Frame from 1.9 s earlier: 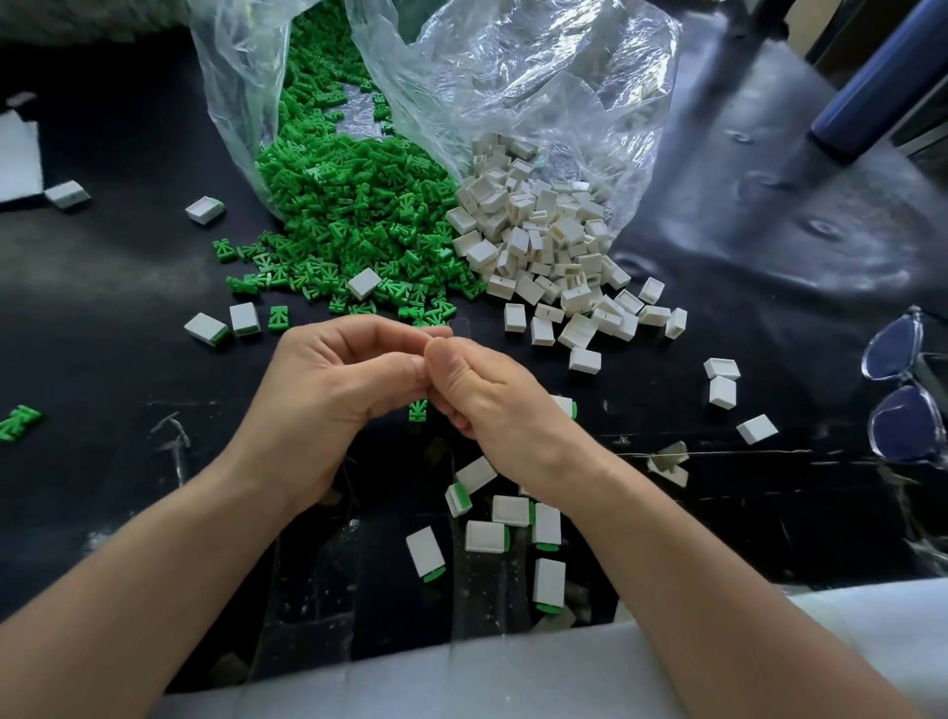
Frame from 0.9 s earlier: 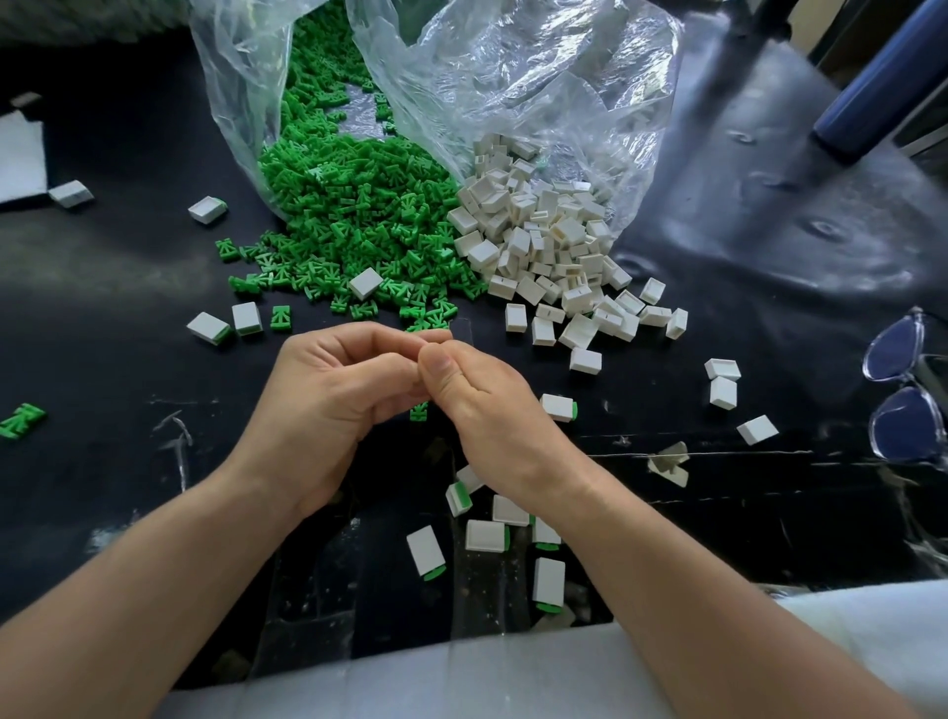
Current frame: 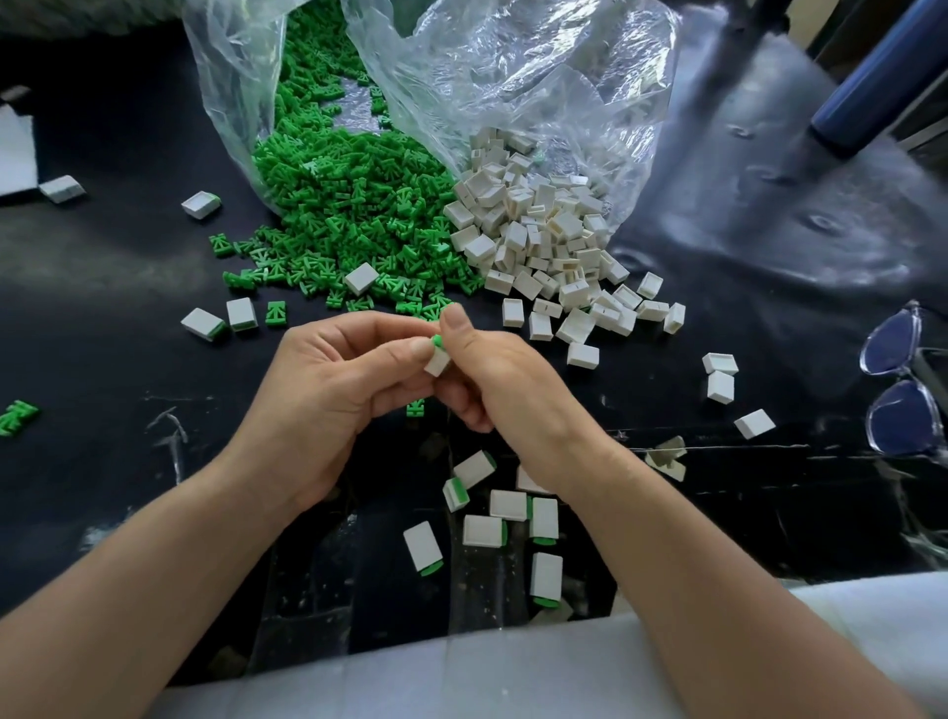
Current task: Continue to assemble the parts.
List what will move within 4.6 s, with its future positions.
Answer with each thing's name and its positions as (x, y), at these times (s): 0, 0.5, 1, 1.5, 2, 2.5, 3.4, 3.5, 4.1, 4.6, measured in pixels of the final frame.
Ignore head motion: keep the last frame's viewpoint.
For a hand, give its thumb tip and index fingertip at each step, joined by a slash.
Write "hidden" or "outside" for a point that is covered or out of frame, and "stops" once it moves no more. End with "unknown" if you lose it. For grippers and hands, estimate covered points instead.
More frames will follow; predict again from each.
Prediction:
white block with green insert: (437, 357) (432, 336) (506, 460) stops
white plastic shell: (512, 311) (512, 311) (512, 311) (515, 329) (434, 359) (398, 320) (403, 338) (407, 342) (417, 352) (418, 352)
green plastic clip: (415, 406) (415, 406) (415, 406) (415, 406) (415, 401) (415, 397) (452, 330) (458, 324) (464, 324) (468, 325)
left hand: (442, 352)/(462, 342) (424, 342)/(438, 330) (449, 351)/(463, 350) (418, 327)/(432, 321) (461, 384)/(469, 335) (410, 324)/(413, 297) (428, 346)/(428, 320) (430, 349)/(430, 328) (436, 355)/(436, 343) (436, 357)/(440, 346)
right hand: (435, 302)/(446, 387) (460, 279)/(435, 369) (520, 322)/(494, 277) (514, 328)/(505, 285) (431, 358)/(434, 334) (390, 406)/(393, 373) (439, 337)/(445, 305) (443, 333)/(436, 300) (461, 312)/(440, 299) (456, 309)/(468, 306)

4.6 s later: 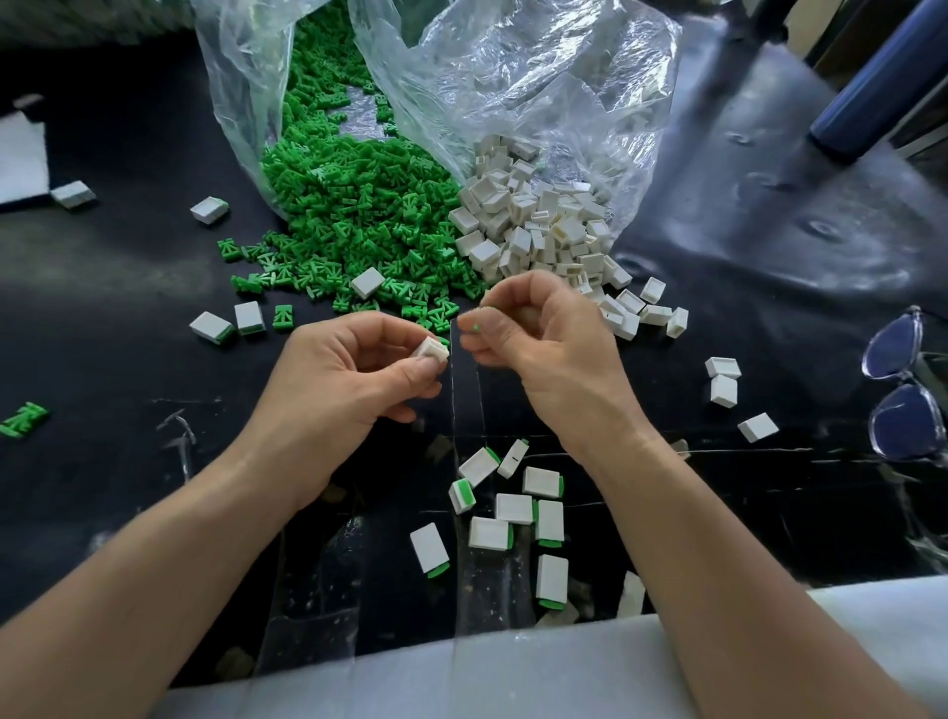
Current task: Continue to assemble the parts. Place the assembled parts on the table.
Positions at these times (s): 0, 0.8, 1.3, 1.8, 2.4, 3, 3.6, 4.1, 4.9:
white plastic shell: (431, 353) (428, 360) (427, 369) (429, 374) (426, 355) (423, 356) (426, 380) (426, 365) (435, 342)
green plastic clip: (476, 328) (443, 360) (442, 369) (442, 374) (442, 356) (445, 358) (441, 380) (442, 363) (459, 343)
left hand: (442, 360)/(446, 349) (449, 364)/(449, 357) (443, 373)/(445, 373) (453, 385)/(450, 382) (449, 365)/(450, 363) (447, 368)/(456, 350) (451, 391)/(455, 391) (440, 383)/(450, 371) (448, 360)/(467, 337)
right hand: (462, 313)/(474, 309) (442, 355)/(438, 348) (443, 362)/(447, 378) (448, 363)/(450, 375) (443, 351)/(446, 366) (449, 351)/(449, 365) (443, 371)/(448, 381) (447, 355)/(445, 369) (487, 292)/(436, 356)

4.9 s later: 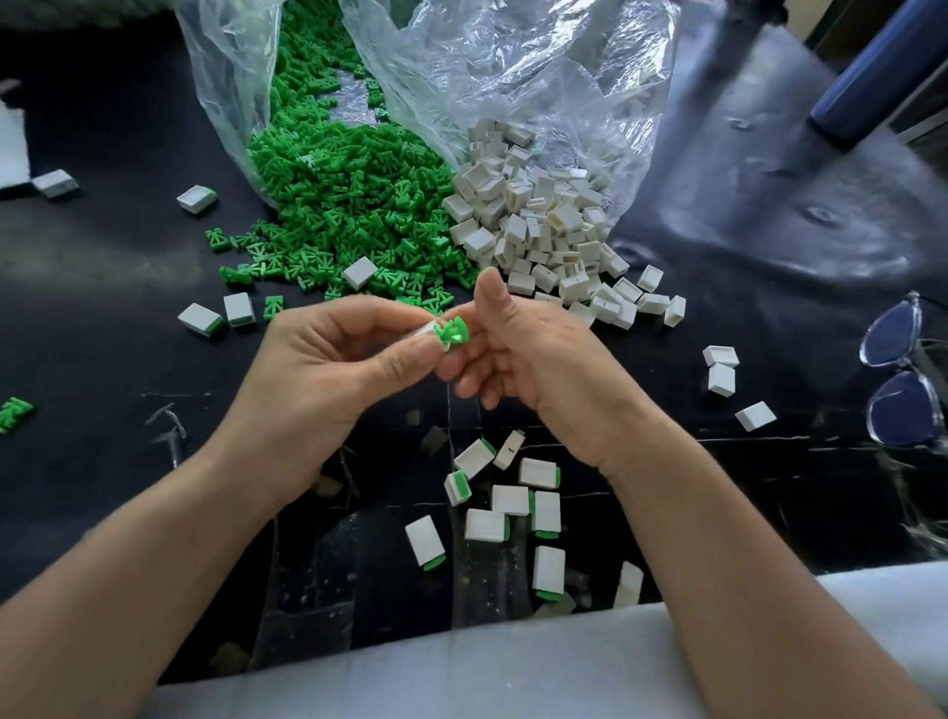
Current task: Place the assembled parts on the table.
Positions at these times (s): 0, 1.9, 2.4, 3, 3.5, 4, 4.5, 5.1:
white plastic shell: (428, 332) hidden hidden hidden (432, 355) (436, 351) (441, 346) (439, 365)
green plastic clip: (452, 332) hidden hidden (443, 339) (444, 354) (444, 347) (445, 340) (434, 347)
right hand: (481, 280)/(430, 346) (420, 305)/(392, 396) (418, 320)/(386, 394) (433, 290)/(355, 340) (429, 305)/(434, 378) (405, 325)/(440, 374) (432, 306)/(416, 368) (425, 323)/(397, 376)

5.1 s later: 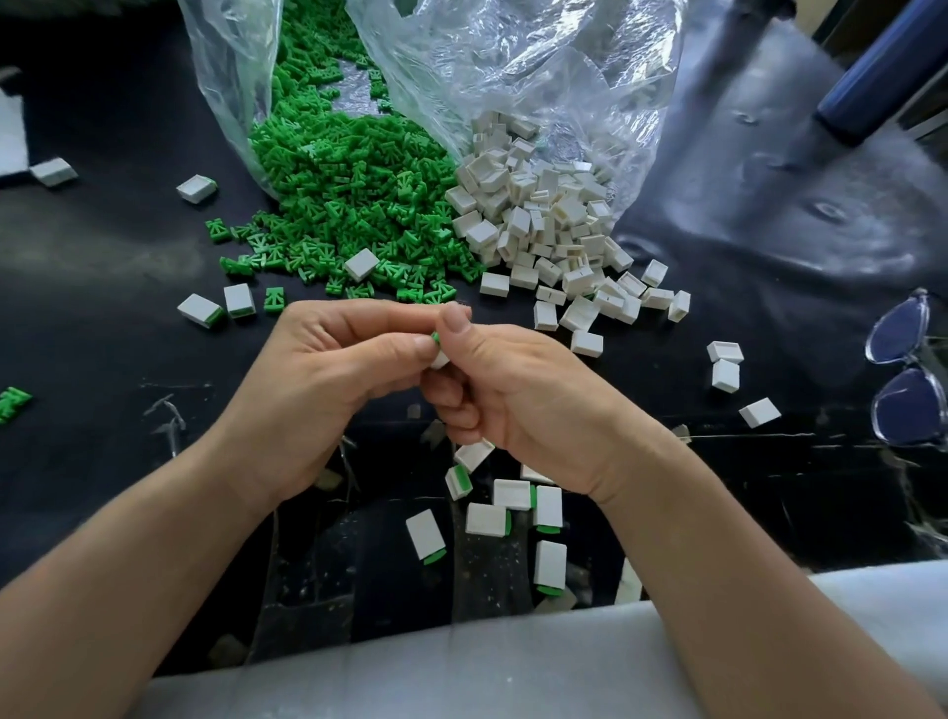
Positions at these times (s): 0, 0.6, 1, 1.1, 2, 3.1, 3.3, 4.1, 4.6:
white plastic shell: (440, 357) hidden hidden hidden (439, 345) (502, 463) stops
green plastic clip: (436, 340) hidden hidden hidden (442, 325) (498, 480) stops
white plastic shell: (495, 285) (495, 285) (495, 285) (495, 285) (495, 285) (492, 299) (488, 304) (412, 330) (409, 331)
green plastic clip: hidden hidden hidden hidden hidden hidden (434, 331) (442, 335) (451, 317)
left hand: (436, 349)/(474, 323) (434, 349)/(435, 304) (432, 349)/(437, 303) (432, 349)/(437, 303) (446, 337)/(463, 325) (441, 338)/(453, 334) (424, 334)/(432, 308) stops
right hand: (427, 314)/(398, 369) (420, 319)/(432, 382) (414, 323)/(422, 383) (414, 323)/(422, 381) (433, 289)/(437, 368) (501, 302)/(484, 269) (495, 299)/(483, 283) (438, 332)/(421, 305) (444, 312)/(457, 302)

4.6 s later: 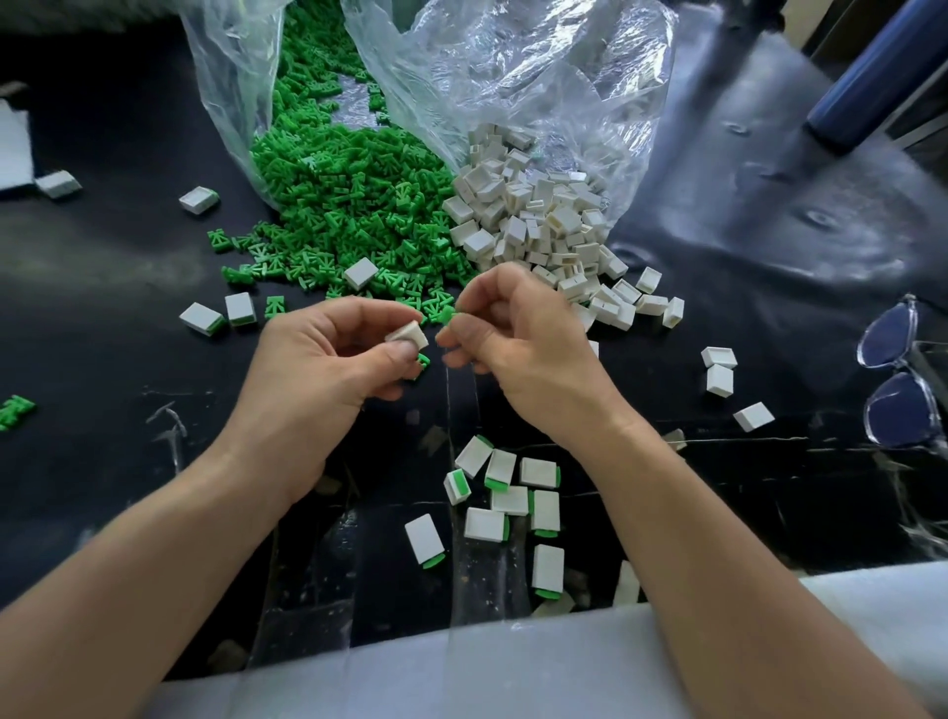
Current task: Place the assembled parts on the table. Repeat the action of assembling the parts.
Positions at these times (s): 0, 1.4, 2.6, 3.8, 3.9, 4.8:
white plastic shell: (407, 338) (423, 351) (436, 363) (437, 331) (440, 331) hidden
green plastic clip: (449, 325) (439, 342) (442, 359) (447, 325) stops
left hand: (419, 344)/(427, 318) (432, 354)/(437, 340) (439, 346)/(453, 367) (434, 328)/(461, 325) (441, 334)/(466, 323) (448, 359)/(472, 318)
right hand: (442, 319)/(455, 310) (434, 339)/(439, 358) (439, 334)/(451, 371) (447, 275)/(384, 357) (445, 279)/(391, 374) (426, 311)/(409, 366)

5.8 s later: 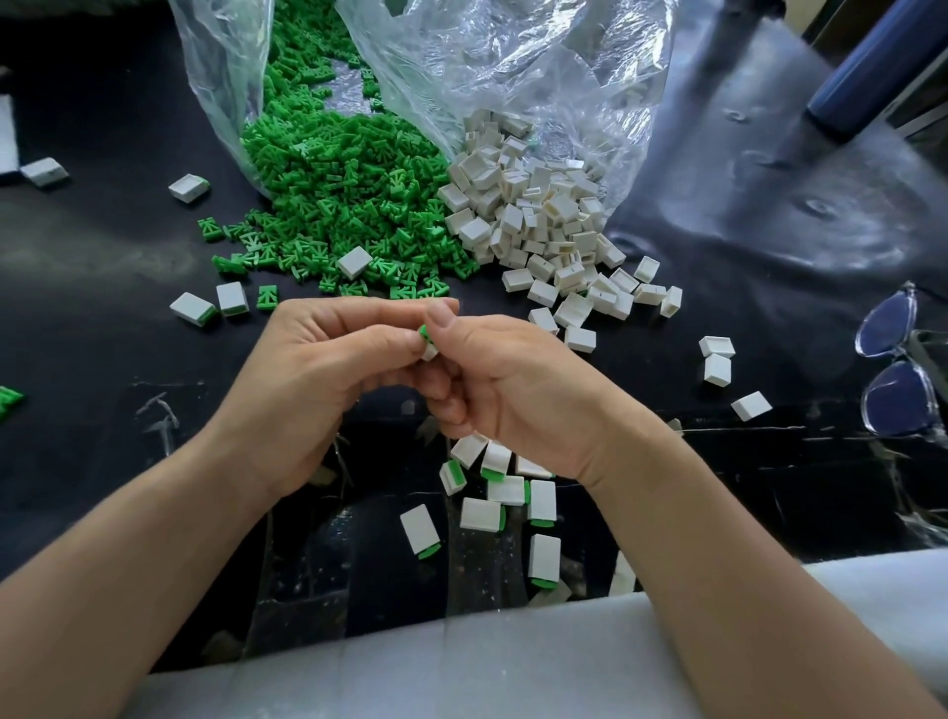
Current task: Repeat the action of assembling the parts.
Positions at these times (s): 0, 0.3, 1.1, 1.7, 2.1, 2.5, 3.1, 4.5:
white plastic shell: (428, 350) (428, 353) hidden hidden (431, 344) (434, 341) (488, 417) (488, 417)
green plastic clip: (424, 334) (425, 337) hidden hidden (439, 323) (435, 320) hidden (483, 406)
left hand: (421, 346)/(464, 322) (426, 349)/(470, 332) (432, 357)/(465, 336) (424, 363)/(453, 350) (438, 335)/(461, 315) (435, 343)/(456, 317) (467, 356)/(485, 355) (409, 344)/(416, 320)
right hand: (415, 308)/(398, 374) (419, 311)/(375, 372) (407, 330)/(394, 375) (407, 334)/(375, 344) (435, 285)/(421, 363) (439, 275)/(443, 380) (534, 257)/(535, 270) (444, 320)/(432, 301)

